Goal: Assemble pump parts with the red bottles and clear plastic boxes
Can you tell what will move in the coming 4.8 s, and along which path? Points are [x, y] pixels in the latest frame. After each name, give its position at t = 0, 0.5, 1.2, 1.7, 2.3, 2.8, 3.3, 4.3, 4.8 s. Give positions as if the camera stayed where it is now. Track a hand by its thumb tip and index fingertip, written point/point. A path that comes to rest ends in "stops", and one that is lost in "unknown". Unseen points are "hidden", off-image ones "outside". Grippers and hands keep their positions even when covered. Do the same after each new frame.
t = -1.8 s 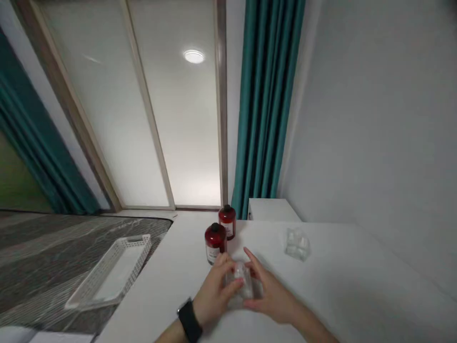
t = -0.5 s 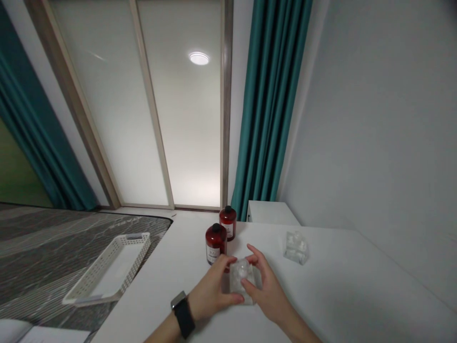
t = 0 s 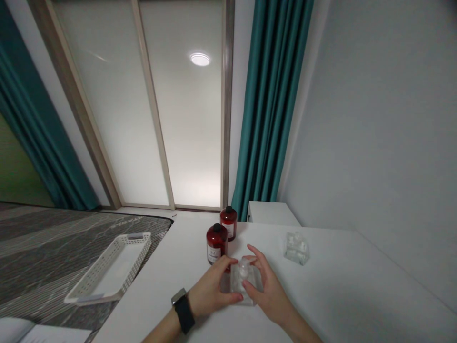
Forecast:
white pump head with tube: [244, 270] [243, 268] [244, 270] [243, 268] [245, 269] [244, 268] [244, 268] [265, 257] [268, 256]
right hand: [244, 282]/[247, 248] [244, 281]/[247, 248] [243, 281]/[246, 249] [242, 282]/[248, 245] [242, 281]/[247, 245] [243, 280]/[248, 246] [243, 279]/[249, 245] [263, 261]/[269, 242] [266, 257]/[270, 244]

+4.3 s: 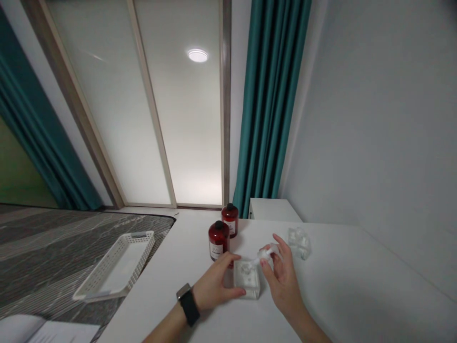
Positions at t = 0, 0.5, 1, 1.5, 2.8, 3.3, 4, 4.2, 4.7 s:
white pump head with tube: [266, 252] [269, 251] [269, 251] [270, 250] [272, 255] [269, 254] [274, 247] [274, 247] [269, 249]
right hand: [265, 257]/[270, 238] [267, 253]/[272, 239] [268, 251]/[272, 239] [270, 250]/[274, 239] [272, 260]/[277, 244] [268, 258]/[272, 240] [277, 247]/[282, 240] [274, 246]/[279, 246] [268, 250]/[268, 248]

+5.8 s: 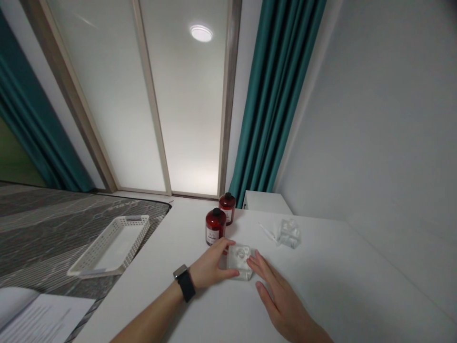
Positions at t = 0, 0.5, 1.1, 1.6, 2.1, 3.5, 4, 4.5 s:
clear square plastic bottle: [241, 262] [240, 261] [240, 262] [239, 262] [240, 262] [246, 240] [247, 233] [247, 231]
left hand: [236, 274]/[237, 247] [236, 274]/[238, 247] [236, 274]/[238, 247] [236, 275]/[238, 247] [237, 274]/[238, 247] [233, 256]/[237, 241] [226, 255]/[233, 258] [219, 233]/[207, 213]
right hand: [259, 284]/[256, 252] [285, 243]/[263, 231] [259, 245]/[255, 231] [244, 243]/[240, 234] [239, 230]/[232, 228] [247, 247]/[249, 218] [249, 237]/[254, 214] [247, 251]/[240, 235]

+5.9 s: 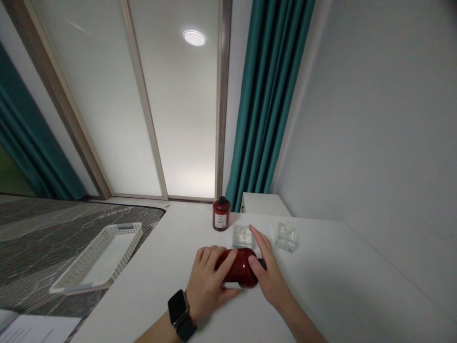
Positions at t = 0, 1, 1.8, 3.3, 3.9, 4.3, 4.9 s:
red bottle with white label: [236, 268] [230, 259] [230, 261] [230, 259] [218, 248] stops
small black bottle cap: [261, 265] [249, 257] [250, 256] [252, 254] [260, 249] [260, 249] hidden
left hand: [243, 283]/[238, 250] [232, 276]/[231, 242] [233, 280]/[232, 243] [231, 278]/[230, 242] [222, 260]/[217, 235] [220, 262]/[218, 236] [217, 259]/[217, 232]
right hand: [249, 253]/[250, 229] [253, 262]/[245, 254] [251, 259]/[250, 252] [253, 258]/[248, 254] [263, 253]/[261, 251] [263, 252]/[259, 246] [241, 248]/[244, 218]

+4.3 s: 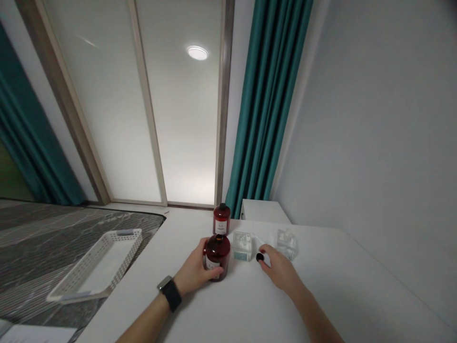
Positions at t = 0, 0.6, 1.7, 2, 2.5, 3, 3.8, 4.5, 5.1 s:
clear square plastic bottle: [243, 246] [242, 246] [249, 278] [252, 276] [253, 276] stops
red bottle with white label: [217, 257] [215, 256] [214, 255] [216, 255] [223, 263] [217, 257] [221, 257] [224, 262] [224, 266]
left hand: [220, 269]/[218, 242] [218, 266]/[218, 239] [220, 264]/[216, 238] [222, 268]/[219, 240] [224, 278]/[226, 245] [223, 267]/[218, 241] [224, 272]/[223, 240] [229, 278]/[230, 245] [229, 287]/[231, 248]
right hand: [262, 259]/[259, 254] [241, 256]/[244, 225] [249, 290]/[255, 251] [250, 287]/[255, 257] [250, 290]/[256, 257] [250, 290]/[257, 260] [252, 287]/[259, 258] [253, 288]/[257, 253] [255, 288]/[258, 249]

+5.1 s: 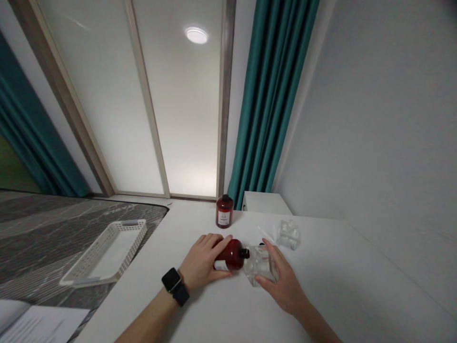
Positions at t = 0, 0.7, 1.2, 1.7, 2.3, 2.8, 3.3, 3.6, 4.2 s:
clear square plastic bottle: [260, 265] [262, 266] [264, 264] [265, 262] [267, 262] [267, 259] [265, 257] stops

